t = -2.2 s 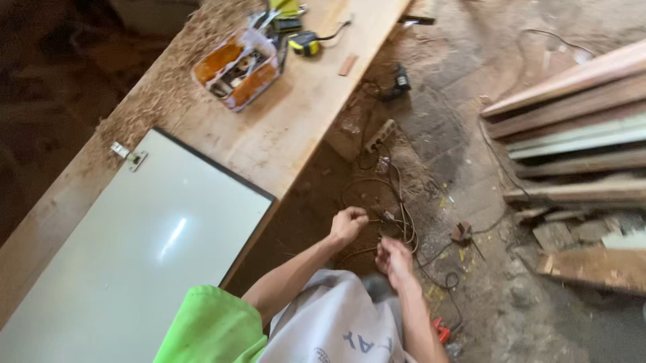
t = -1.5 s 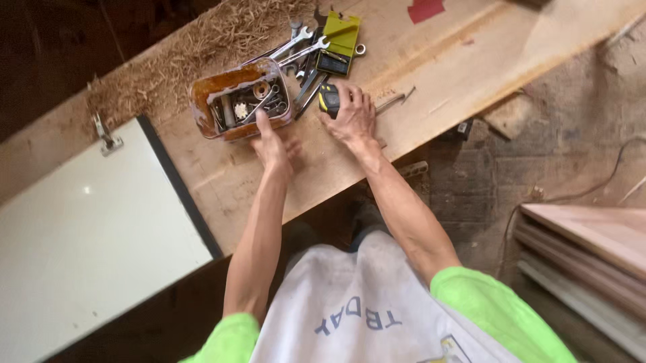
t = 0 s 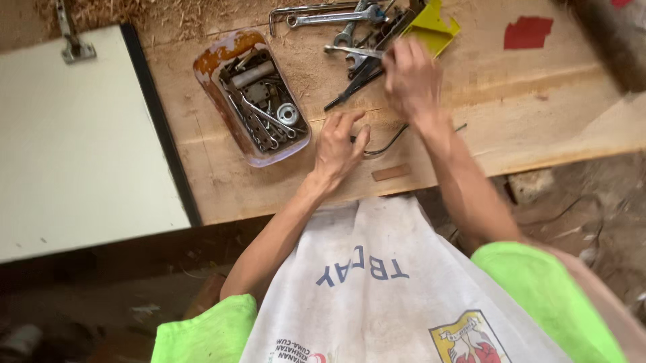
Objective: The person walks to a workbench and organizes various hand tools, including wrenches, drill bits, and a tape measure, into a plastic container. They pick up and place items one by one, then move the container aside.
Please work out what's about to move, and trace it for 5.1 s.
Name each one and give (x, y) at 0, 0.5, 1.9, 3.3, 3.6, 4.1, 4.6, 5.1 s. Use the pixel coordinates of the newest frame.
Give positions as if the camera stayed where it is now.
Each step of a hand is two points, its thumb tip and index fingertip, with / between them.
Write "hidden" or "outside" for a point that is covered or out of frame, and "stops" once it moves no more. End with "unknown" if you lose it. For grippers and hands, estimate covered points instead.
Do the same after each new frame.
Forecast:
orange-stained plastic container: (252, 98) (256, 95) (251, 97) (256, 96) (256, 96) (260, 94) (277, 97) (264, 103)
yellow drill bit case: (429, 30) (419, 44) stops
bunch of small wrenches and metal plates: (262, 116) (262, 116) (262, 116) (262, 116) (262, 116) (253, 93) (282, 88) (235, 94)
silver combination wrench: (358, 51) (373, 92) stops
pair of long dark drill bits: hidden hidden hidden (432, 116) (448, 121) stops
left hand: (367, 127)/(362, 110) (252, 154)/(229, 133) (251, 155)/(234, 136) (419, 151)/(418, 140) (296, 139)/(286, 136) (244, 145)/(228, 119) (247, 133)/(237, 113) (241, 95)/(241, 75)
right hand: (388, 58)/(394, 55) (277, 120)/(273, 103) (255, 105)/(262, 100) (440, 135)/(455, 130) (383, 121)/(389, 112) (266, 109)/(246, 75) (278, 100)/(284, 69) (241, 108)/(232, 88)

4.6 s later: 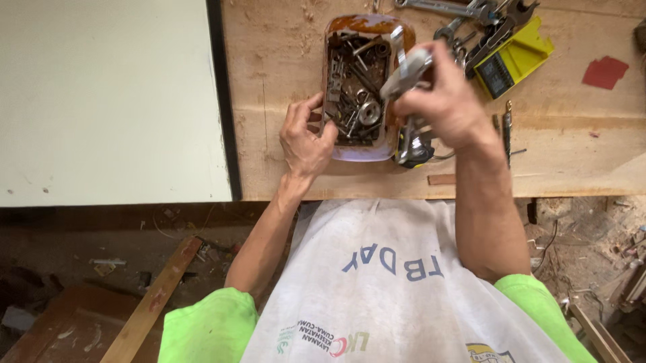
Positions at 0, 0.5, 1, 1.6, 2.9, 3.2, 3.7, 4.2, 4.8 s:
bunch of small wrenches and metal plates: (407, 91) (352, 85) (302, 115) (322, 130) (302, 155) (303, 154) (303, 154) (301, 154) (291, 157)
left hand: (327, 123)/(320, 98) (365, 90)/(351, 61) (317, 101)/(319, 84) (339, 118)/(346, 119) (308, 135)/(320, 146) (310, 132)/(319, 142) (313, 133)/(324, 145) (312, 135)/(316, 143) (298, 136)/(310, 146)
right hand: (403, 103)/(414, 69) (363, 105)/(354, 79) (433, 44)/(423, 53) (342, 98)/(326, 98) (368, 76)/(370, 63) (376, 113)/(354, 74) (369, 53)/(370, 55) (364, 87)/(355, 66) (373, 80)/(377, 61)

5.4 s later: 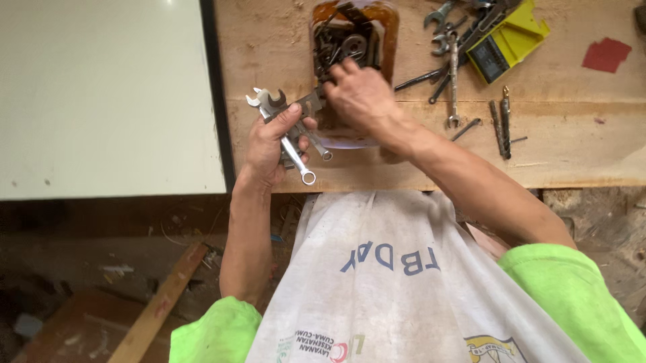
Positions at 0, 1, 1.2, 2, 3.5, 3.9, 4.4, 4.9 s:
bunch of small wrenches and metal plates: (286, 131) (269, 128) (266, 141) (347, 79) (283, 101) (284, 102) (282, 104) (281, 113)
left hand: (294, 106)/(299, 113) (270, 92)/(282, 106) (267, 111)/(286, 126) (365, 77)/(360, 93) (294, 87)/(304, 88) (295, 92)/(306, 88) (293, 95)/(303, 91) (290, 102)/(298, 98)
right hand: (344, 98)/(341, 87) (360, 102)/(350, 88) (355, 91)/(349, 85) (514, 116)/(510, 113) (336, 86)/(319, 47) (364, 79)/(350, 38) (348, 77)/(337, 50) (357, 124)/(356, 121)

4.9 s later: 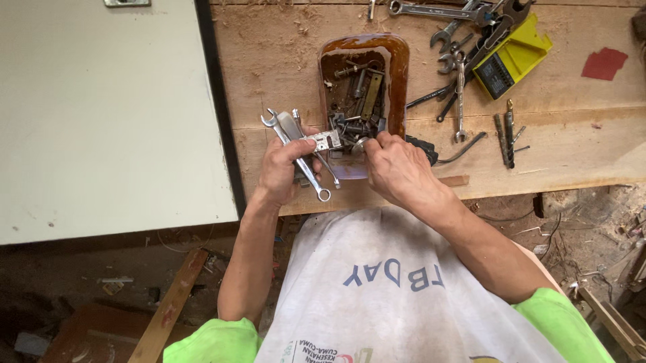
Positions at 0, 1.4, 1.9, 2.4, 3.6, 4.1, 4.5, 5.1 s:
bunch of small wrenches and metal plates: (300, 151) (333, 155) (367, 160) (322, 164) (296, 142) (357, 103) (345, 94) (303, 130)
left hand: (309, 141)/(316, 133) (346, 146)/(351, 138) (380, 150)/(382, 139) (330, 150)/(336, 149) (311, 127)/(316, 127) (367, 106)/(367, 107) (351, 102)/(349, 100) (314, 121)/(318, 126)
right hand: (376, 156)/(374, 152) (384, 96)/(389, 82) (541, 157)/(547, 139) (472, 142)/(480, 126) (404, 93)/(400, 92) (456, 110)/(458, 106) (458, 113)/(458, 107) (398, 124)/(397, 111)

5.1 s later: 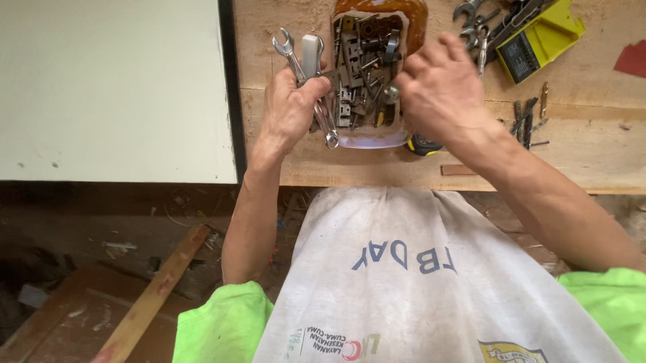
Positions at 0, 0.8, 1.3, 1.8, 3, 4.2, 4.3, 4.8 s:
yellow drill bit case: (538, 42) (538, 42) (538, 42) (538, 42) (538, 42) (473, 103) (449, 99) (377, 79)
bunch of small wrenches and metal plates: (310, 87) (314, 93) (315, 97) (314, 97) (360, 81) (365, 74) stops
bunch of flat black spanners: (512, 20) (512, 20) (512, 20) (512, 20) (512, 20) (512, 20) (512, 20) (536, 27)
short metal bit: hidden hidden hidden (389, 87) (540, 105) (528, 131) stops
left hand: (322, 78)/(326, 86) (319, 84)/(327, 77) (321, 87)/(327, 76) (329, 87)/(334, 74) (395, 81)/(380, 60) (483, 109)/(469, 86) (462, 90)/(453, 75) (382, 72)/(375, 59)
right hand: (410, 95)/(410, 82) (399, 137)/(402, 124) (379, 82)/(371, 90) (406, 83)/(395, 74) (551, 99)/(558, 102) (497, 133)/(489, 112) (489, 119)/(480, 100) (531, 75)/(521, 82)

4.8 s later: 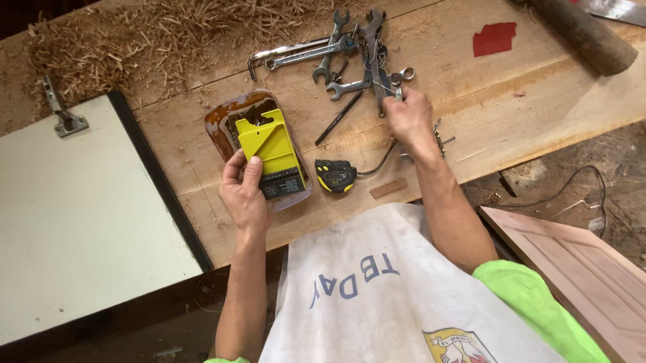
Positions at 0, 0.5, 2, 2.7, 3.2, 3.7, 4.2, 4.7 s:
yellow drill bit case: (271, 154) (298, 154) (323, 115) (325, 112) (332, 112) (345, 109) (232, 155) (219, 169)
silver combination wrench: (365, 84) (365, 84) (365, 84) (364, 93) (356, 69) (347, 68) (338, 183) (267, 156)
bunch of flat black spanners: (378, 66) (405, 97) (379, 117) (349, 91) (349, 66) (346, 67) (311, 149) (273, 166)
left hand: (253, 157)/(249, 147) (283, 160)/(277, 147) (333, 130)/(306, 114) (327, 135)/(310, 120) (331, 138)/(320, 123) (335, 138)/(325, 126) (208, 182)/(213, 170) (190, 193)/(195, 176)
right hand: (390, 102)/(389, 109) (426, 132)/(428, 141) (413, 113)/(420, 120) (392, 96)/(395, 80) (367, 85)/(375, 65) (376, 89)/(368, 67) (296, 164)/(305, 177) (252, 171)/(256, 158)

